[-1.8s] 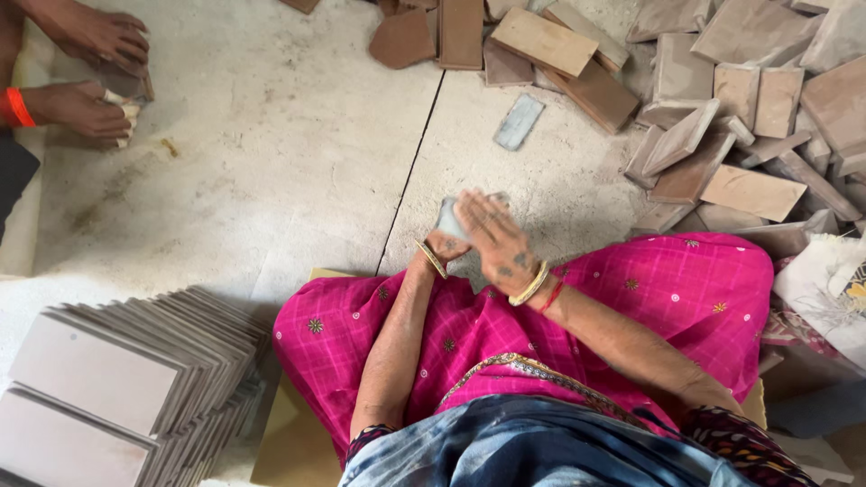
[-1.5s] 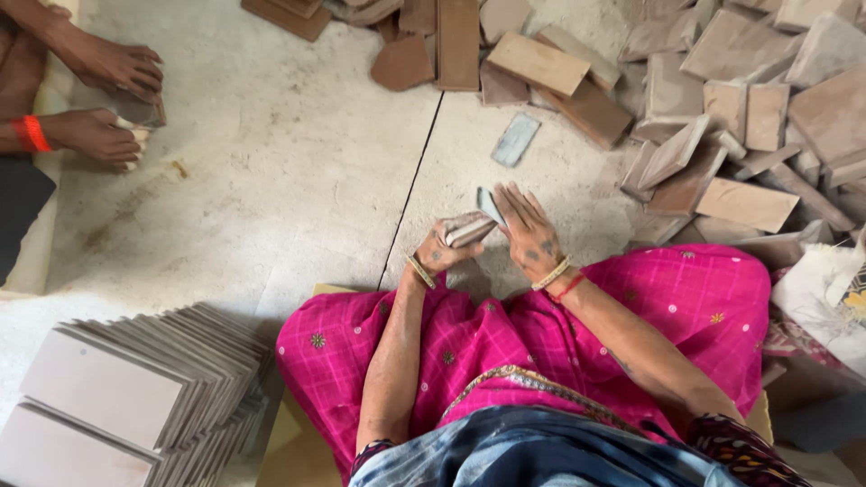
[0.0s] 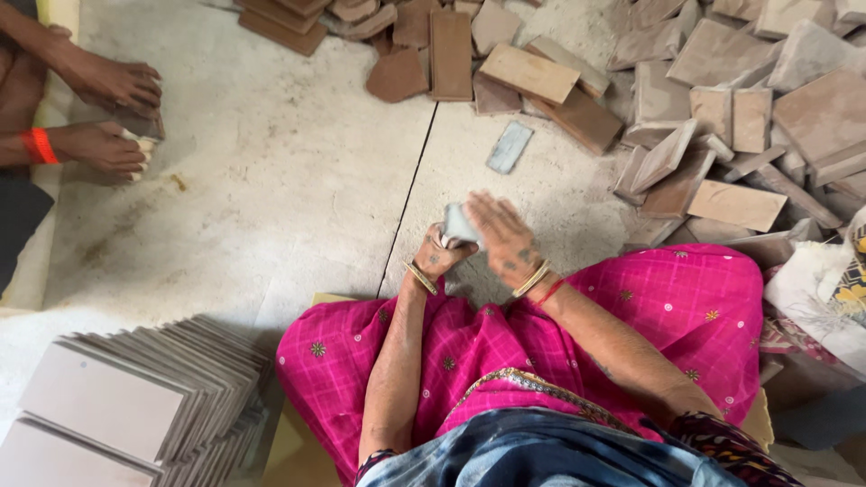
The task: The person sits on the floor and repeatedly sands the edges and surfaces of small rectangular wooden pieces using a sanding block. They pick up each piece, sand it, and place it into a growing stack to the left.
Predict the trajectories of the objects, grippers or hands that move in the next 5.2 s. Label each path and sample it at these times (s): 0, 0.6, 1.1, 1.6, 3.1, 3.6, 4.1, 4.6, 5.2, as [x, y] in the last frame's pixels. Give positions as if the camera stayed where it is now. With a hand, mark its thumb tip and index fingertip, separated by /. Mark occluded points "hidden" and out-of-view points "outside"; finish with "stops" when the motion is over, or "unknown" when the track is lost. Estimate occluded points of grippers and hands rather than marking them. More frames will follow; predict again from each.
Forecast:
small stack of brown rectangular pieces: [457, 239] [438, 247] [445, 252] [474, 247] [461, 243] [458, 244] [469, 246] stops
blue-grey sanding block: [463, 223] [449, 225] [460, 234] [413, 261] [493, 222] [484, 225] [441, 240] [501, 222] [517, 228]
left hand: [477, 249]/[475, 239] [454, 265]/[449, 239] [454, 270]/[447, 253] [438, 269]/[437, 248] [459, 260]/[455, 234] [458, 261]/[453, 237] [453, 265]/[452, 247] [459, 263]/[450, 240] [451, 259]/[443, 237]
right hand: [494, 230]/[474, 206] [457, 241]/[453, 210] [479, 235]/[464, 216] [442, 261]/[422, 239] [515, 241]/[502, 209] [509, 246]/[495, 213] [475, 246]/[452, 224] [519, 248]/[507, 214] [537, 247]/[521, 226]

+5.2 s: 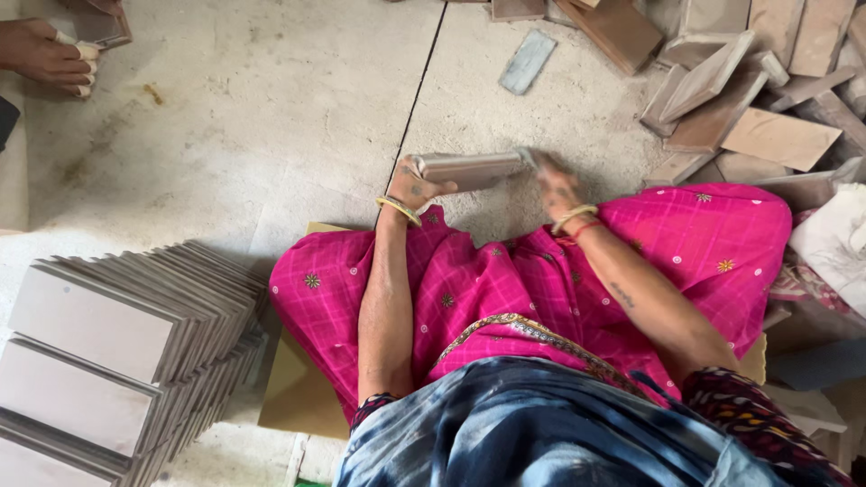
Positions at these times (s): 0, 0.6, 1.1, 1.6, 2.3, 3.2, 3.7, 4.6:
blue-grey sanding block: [528, 158] [538, 159] [531, 175] [514, 168] [532, 181] [506, 161] [501, 159] [430, 181]
left hand: [455, 189]/[447, 166] [459, 182]/[445, 151] [460, 181]/[429, 150] [469, 184]/[447, 162] [463, 188]/[437, 164] [469, 183]/[457, 155] [466, 186]/[464, 161] [462, 195]/[458, 169]
right hand: [548, 180]/[533, 155] [543, 164]/[549, 154] [536, 181]/[543, 171] [506, 176]/[527, 175] [527, 187]/[546, 184] [504, 159]/[512, 158] [496, 154]/[506, 153] [453, 185]/[448, 177]

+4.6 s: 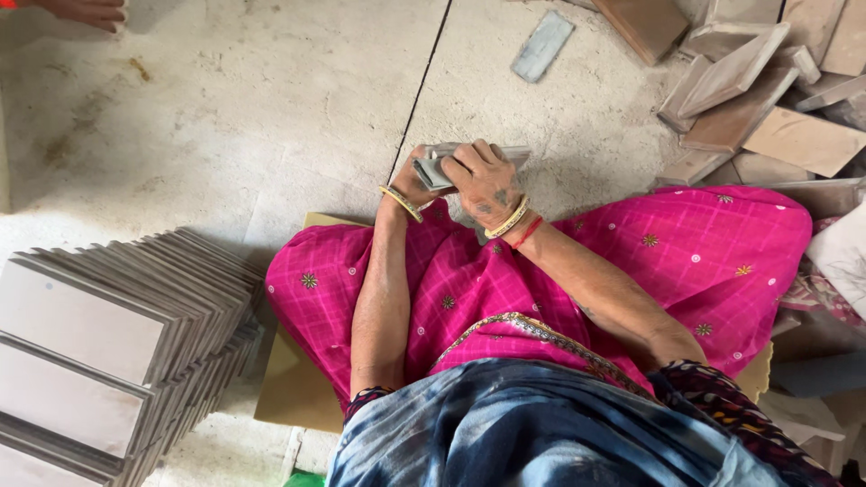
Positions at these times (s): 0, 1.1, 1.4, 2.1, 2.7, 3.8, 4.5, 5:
blue-grey sanding block: [434, 172] [534, 158] [534, 151] [511, 153] [491, 163] [540, 153] [524, 156] [526, 155]
left hand: [466, 186]/[464, 159] [453, 180]/[450, 155] [455, 176]/[450, 153] [452, 175]/[449, 154] [454, 180]/[457, 154] [460, 172]/[443, 140] [461, 178]/[452, 146] [463, 178]/[465, 146]
right hand: [458, 177]/[453, 168] [544, 169]/[541, 160] [542, 157]/[539, 149] [530, 156]/[520, 148] [504, 153]/[501, 156] [543, 158]/[550, 151] [528, 156]/[529, 152] [538, 151]/[533, 149]

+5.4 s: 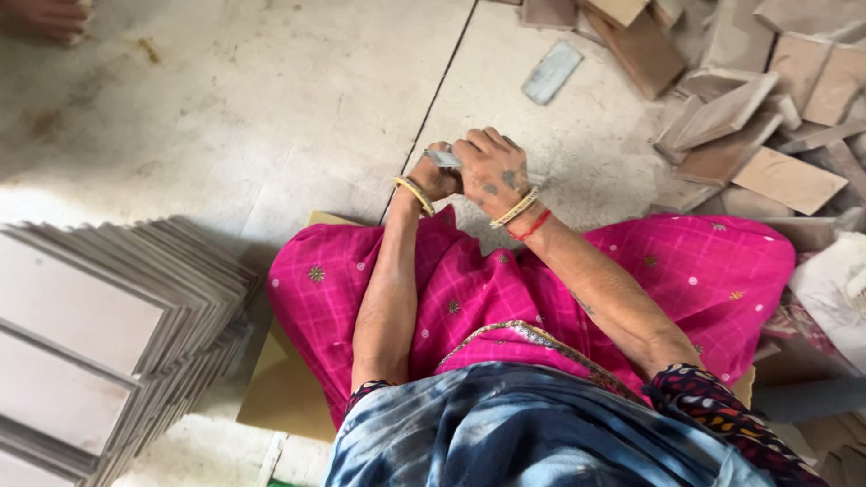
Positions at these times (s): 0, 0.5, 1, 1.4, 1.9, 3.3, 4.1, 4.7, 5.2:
small stack of brown rectangular pieces: [453, 176] [470, 177] [473, 177] [482, 174] [481, 174] [474, 173] [434, 181] [506, 150] [501, 154]
blue-grey sanding block: [444, 158] [467, 165] [474, 160] [505, 169] [512, 174] [510, 171] [542, 174] [564, 167] [530, 152]
left hand: [466, 181]/[465, 167] [467, 185]/[467, 155] [462, 187]/[476, 172] [470, 188]/[462, 158] [474, 187]/[464, 155] [467, 187]/[473, 156] [489, 189]/[490, 168] [511, 147]/[505, 121] [517, 164]/[512, 143]
right hand: [471, 165]/[467, 158] [486, 160]/[490, 168] [485, 162]/[491, 161] [522, 165]/[517, 165] [527, 179]/[520, 172] [519, 164]/[516, 161] [536, 171]/[542, 163] [553, 166]/[564, 157] [548, 165]/[546, 128]

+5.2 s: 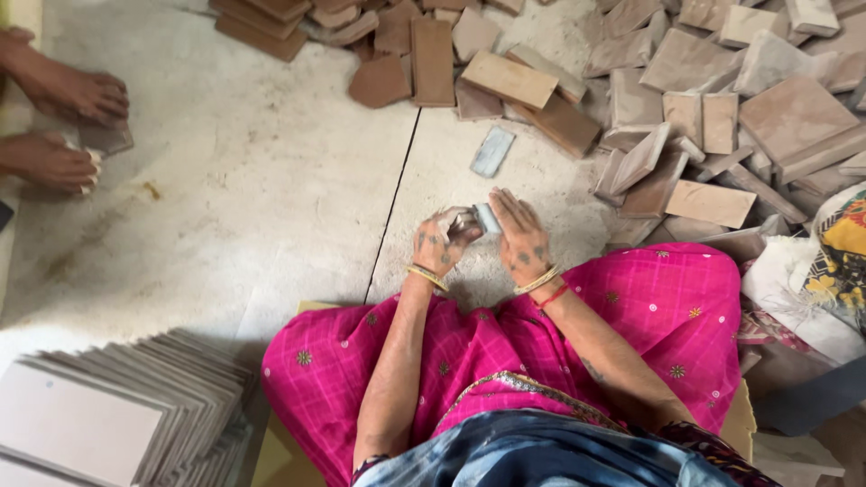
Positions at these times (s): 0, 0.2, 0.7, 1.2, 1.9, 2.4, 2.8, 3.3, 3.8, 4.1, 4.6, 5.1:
small stack of brown rectangular pieces: [463, 223] [466, 226] [462, 223] [465, 222] [476, 225] [461, 232] [454, 232] [451, 239] [455, 233] [451, 230] [461, 233] [458, 228]
blue-grey sanding block: [487, 218] [478, 220] [483, 220] [487, 217] [530, 226] [476, 227] [472, 228] [463, 230] [517, 219] [474, 224] [501, 216] [528, 220]
left hand: [478, 230]/[471, 213] [479, 233]/[472, 217] [471, 233]/[464, 221] [472, 234]/[465, 222] [475, 227]/[468, 212] [466, 239]/[462, 230] [459, 232]/[457, 228] [465, 243]/[456, 230] [460, 233]/[449, 215] [465, 233]/[456, 216] [460, 242]/[451, 221] [457, 226]/[446, 208]
right hand: [506, 226]/[495, 196] [490, 226]/[486, 195] [501, 224]/[490, 193] [503, 220]/[491, 190] [540, 231]/[537, 208] [481, 232]/[481, 203] [494, 226]/[480, 201] [489, 233]/[473, 207] [527, 226]/[520, 211] [494, 228]/[481, 202] [515, 217]/[506, 199] [528, 228]/[534, 222]

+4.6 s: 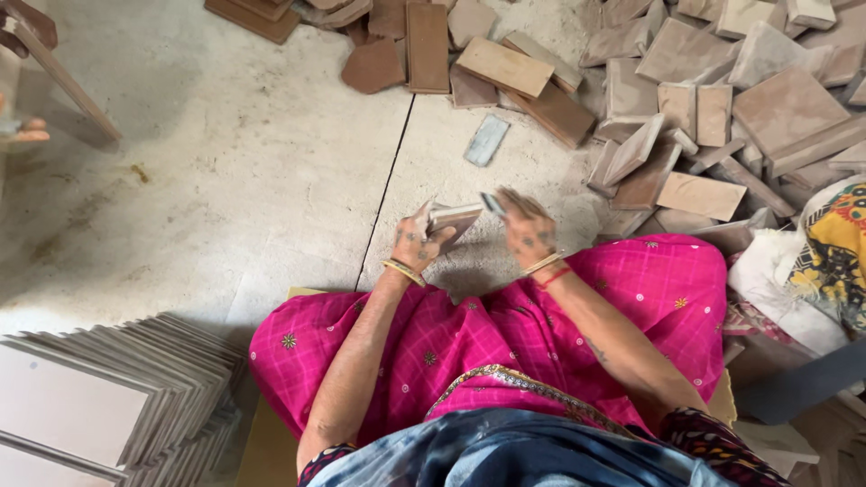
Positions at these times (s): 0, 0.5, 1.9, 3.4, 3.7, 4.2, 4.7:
blue-grey sanding block: [494, 206] [520, 210] [446, 217] [459, 215] [469, 210] [477, 208] [486, 207]
left hand: [452, 230]/[443, 210] [449, 215]/[439, 196] [465, 227]/[457, 201] [473, 225]/[468, 203] [472, 223]/[463, 210] [471, 224]/[464, 208] [470, 226]/[459, 204]
right hand: [507, 206]/[499, 188] [520, 218]/[526, 211] [465, 209]/[460, 205] [475, 201]/[466, 203] [487, 200]/[480, 201] [497, 204]/[487, 199] [504, 199]/[492, 197]

